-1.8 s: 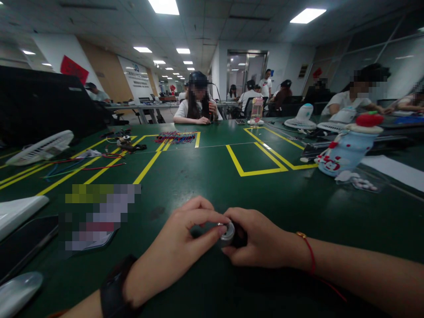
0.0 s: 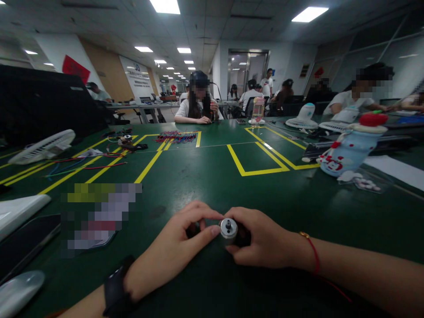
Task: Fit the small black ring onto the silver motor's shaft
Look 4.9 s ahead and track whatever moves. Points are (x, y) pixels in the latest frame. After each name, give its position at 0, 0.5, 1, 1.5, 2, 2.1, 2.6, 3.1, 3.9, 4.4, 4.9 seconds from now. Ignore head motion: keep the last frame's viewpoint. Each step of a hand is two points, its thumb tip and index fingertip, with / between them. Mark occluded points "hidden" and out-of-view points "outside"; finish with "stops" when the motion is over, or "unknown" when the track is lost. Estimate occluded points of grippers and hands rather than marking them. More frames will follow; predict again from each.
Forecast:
small black ring: (229, 227) (225, 215) (214, 240) (213, 241) (213, 241) (216, 238) (225, 220) (225, 223) (224, 227) (225, 229) (218, 212)
left hand: (217, 226)/(225, 218) (219, 216)/(225, 216) (213, 242)/(220, 240) (193, 207)/(195, 211) (211, 246)/(216, 238) (213, 237)/(218, 238) (219, 221)/(230, 221) (218, 240)/(232, 219) (202, 228)/(197, 233) (207, 222)/(216, 217) (213, 215)/(219, 216)

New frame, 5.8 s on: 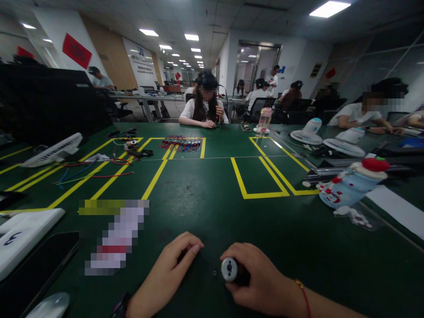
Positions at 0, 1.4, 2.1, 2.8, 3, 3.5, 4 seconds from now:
small black ring: (215, 273) hidden (227, 268) (218, 272) (216, 272) (214, 274) hidden
left hand: (198, 246)/(204, 251) (221, 279)/(233, 269) (211, 285)/(221, 267) (210, 268)/(219, 263) (211, 275)/(223, 265) (201, 295)/(209, 234) (219, 285)/(223, 243)

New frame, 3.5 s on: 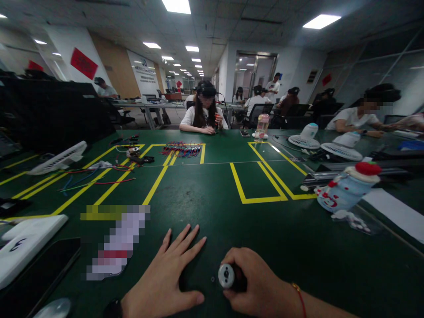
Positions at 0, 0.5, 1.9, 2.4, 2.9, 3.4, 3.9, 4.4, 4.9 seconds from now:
small black ring: (213, 279) hidden hidden hidden hidden (226, 276) (228, 275) (225, 274) (213, 273)
left hand: (199, 300)/(208, 238) (217, 289)/(221, 248) (213, 278)/(230, 274) (220, 278)/(235, 276) (220, 281)/(237, 279) (205, 264)/(213, 250) (206, 264)/(216, 254) (221, 278)/(230, 272) (211, 273)/(216, 274)

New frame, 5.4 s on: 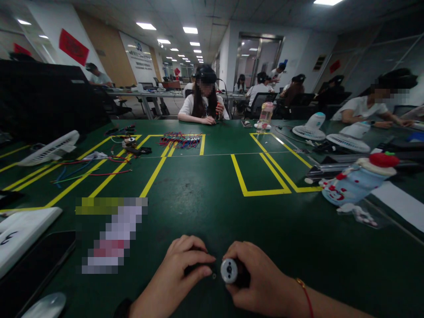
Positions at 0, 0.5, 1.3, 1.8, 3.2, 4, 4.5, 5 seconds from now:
small black ring: (214, 276) (214, 276) (228, 267) (227, 270) (229, 268) hidden hidden (210, 275)
left hand: (213, 273)/(219, 265) (193, 266)/(204, 266) (223, 268)/(232, 264) (221, 274)/(233, 262) (222, 274)/(233, 265) (208, 275)/(216, 271) (212, 277)/(218, 261) unknown

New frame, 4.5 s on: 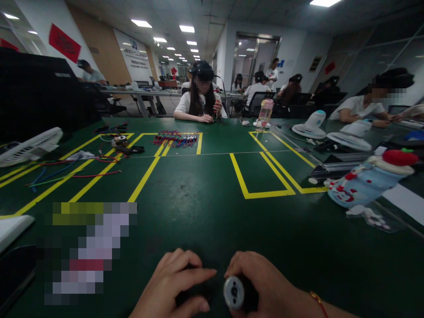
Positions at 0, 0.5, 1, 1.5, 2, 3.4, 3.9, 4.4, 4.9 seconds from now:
small black ring: hidden (209, 296) (209, 296) (209, 296) (209, 296) (234, 295) (230, 288) (233, 288) (234, 286)
right hand: (241, 314)/(231, 285) (241, 317)/(232, 287) (240, 313)/(233, 288) (238, 315)/(231, 294) (237, 317)/(231, 294) outside/(232, 298) outside/(231, 298) stops

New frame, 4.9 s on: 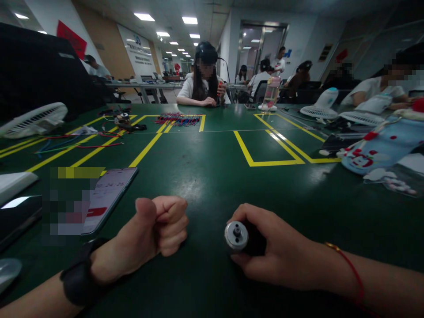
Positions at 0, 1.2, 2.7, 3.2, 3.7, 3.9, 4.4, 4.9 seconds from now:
small black ring: (237, 232) (217, 217) (214, 243) (219, 241) (243, 231) (239, 232) stops
left hand: (147, 201)/(161, 227) (212, 219)/(222, 221) (194, 204)/(184, 226) (214, 241)/(219, 240) (230, 230)/(251, 226) (227, 234)/(250, 228) (190, 197)/(184, 230) (201, 209)/(197, 226)
right hand: (241, 262)/(234, 238) (240, 263)/(235, 239) (245, 261)/(245, 237) (243, 257)/(243, 234) (239, 260)/(239, 237) stops

